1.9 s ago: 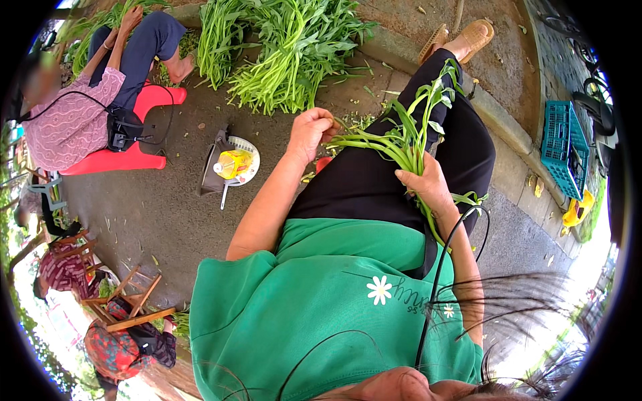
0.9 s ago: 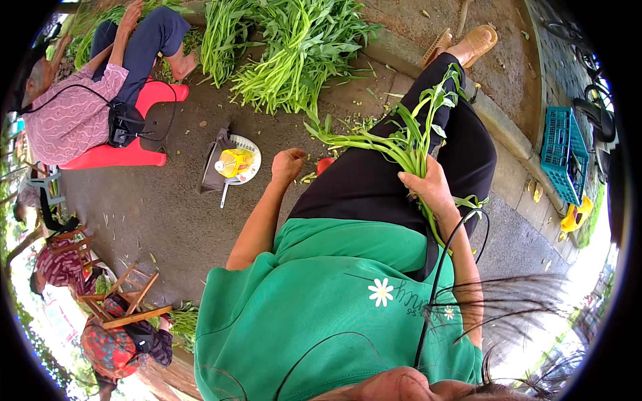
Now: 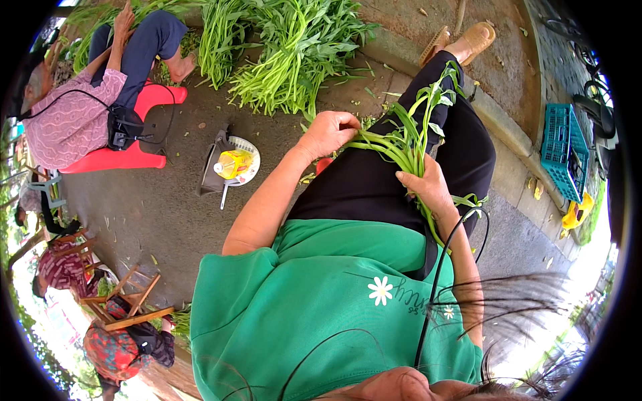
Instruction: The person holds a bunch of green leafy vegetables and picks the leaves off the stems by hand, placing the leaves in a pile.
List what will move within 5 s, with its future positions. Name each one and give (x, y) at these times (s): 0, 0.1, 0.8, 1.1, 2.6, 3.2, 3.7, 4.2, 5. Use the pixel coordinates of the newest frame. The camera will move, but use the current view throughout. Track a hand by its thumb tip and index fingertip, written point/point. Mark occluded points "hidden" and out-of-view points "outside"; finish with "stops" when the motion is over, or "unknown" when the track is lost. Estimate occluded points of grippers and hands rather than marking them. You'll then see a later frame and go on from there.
left hand: (354, 133)/(358, 128) (354, 131)/(356, 127) (342, 124)/(345, 123) (316, 134)/(316, 132) (358, 134)/(358, 130) (355, 132)/(355, 128) (354, 131)/(354, 127) (346, 126)/(348, 124) (301, 153)/(300, 147)

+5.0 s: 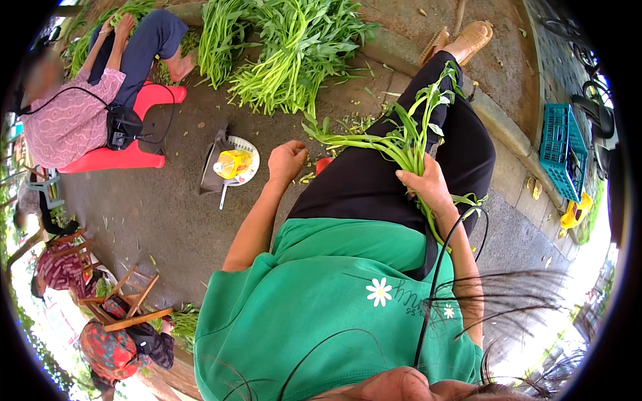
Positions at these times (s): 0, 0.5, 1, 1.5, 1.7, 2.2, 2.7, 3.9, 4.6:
left hand: (301, 152)/(300, 147) (358, 136)/(365, 128) (364, 129)/(365, 126) (361, 129)/(365, 121) (358, 127)/(365, 116) (357, 124)/(363, 112) (315, 130)/(315, 123) (315, 129)/(314, 124) (364, 139)/(375, 136)

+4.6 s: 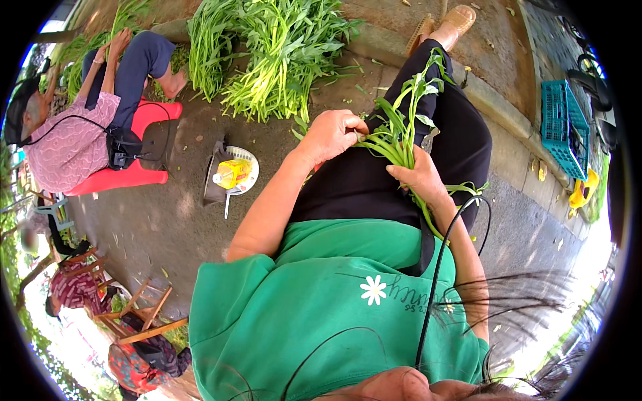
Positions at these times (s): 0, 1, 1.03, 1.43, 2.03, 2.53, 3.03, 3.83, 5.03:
left hand: (352, 138)/(363, 133) (353, 131)/(361, 121) (353, 130)/(361, 119) (350, 126)/(358, 113) (302, 151)/(303, 146) (303, 161)/(304, 150) (318, 129)/(317, 121) (360, 133)/(362, 133) (325, 124)/(325, 122)

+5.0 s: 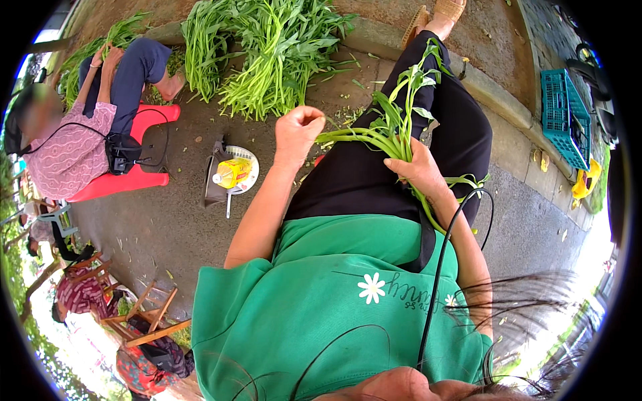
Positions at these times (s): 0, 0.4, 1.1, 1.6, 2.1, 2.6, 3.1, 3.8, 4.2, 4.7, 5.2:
left hand: (322, 120)/(321, 118) (300, 156)/(303, 152) (360, 130)/(360, 122) (363, 128)/(365, 125) unknown

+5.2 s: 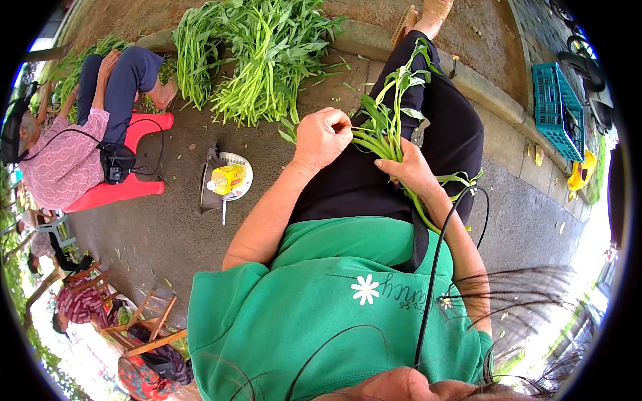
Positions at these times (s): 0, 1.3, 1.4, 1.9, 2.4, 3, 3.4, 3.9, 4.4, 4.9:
left hand: (344, 129)/(345, 127) (285, 157)/(286, 152) (291, 146)/(293, 141) (359, 137)/(357, 129) (357, 134)/(357, 128) (353, 127)/(355, 125) (286, 139)/(287, 134) (286, 152)/(286, 147) (365, 134)/(365, 126) (362, 131)/(362, 126)

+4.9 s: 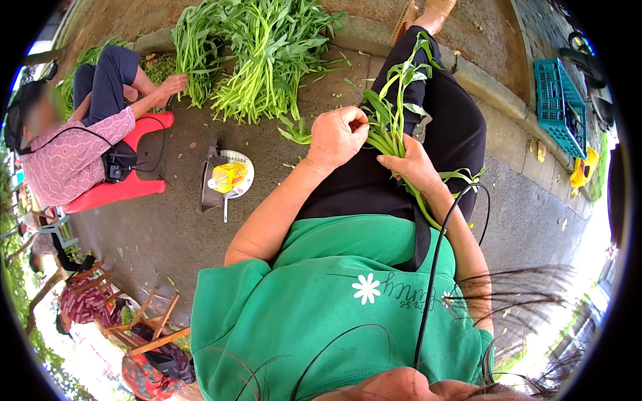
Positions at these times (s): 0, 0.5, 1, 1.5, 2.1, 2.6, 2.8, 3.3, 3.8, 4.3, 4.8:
bunch of leafy green stems: (391, 137) (392, 137) (391, 136) (392, 135) (392, 136) (392, 134) (392, 134) (391, 134) (390, 133) (405, 113) (431, 84)
left hand: (363, 126)/(362, 121) (361, 126)/(363, 125) (290, 139)/(289, 135) (306, 130)/(307, 125) (374, 129)/(372, 126) (376, 132)/(373, 130) (376, 133)/(375, 131) (321, 135)/(318, 132) (315, 150)/(316, 150) (365, 91)/(378, 98) (405, 52)/(418, 55)

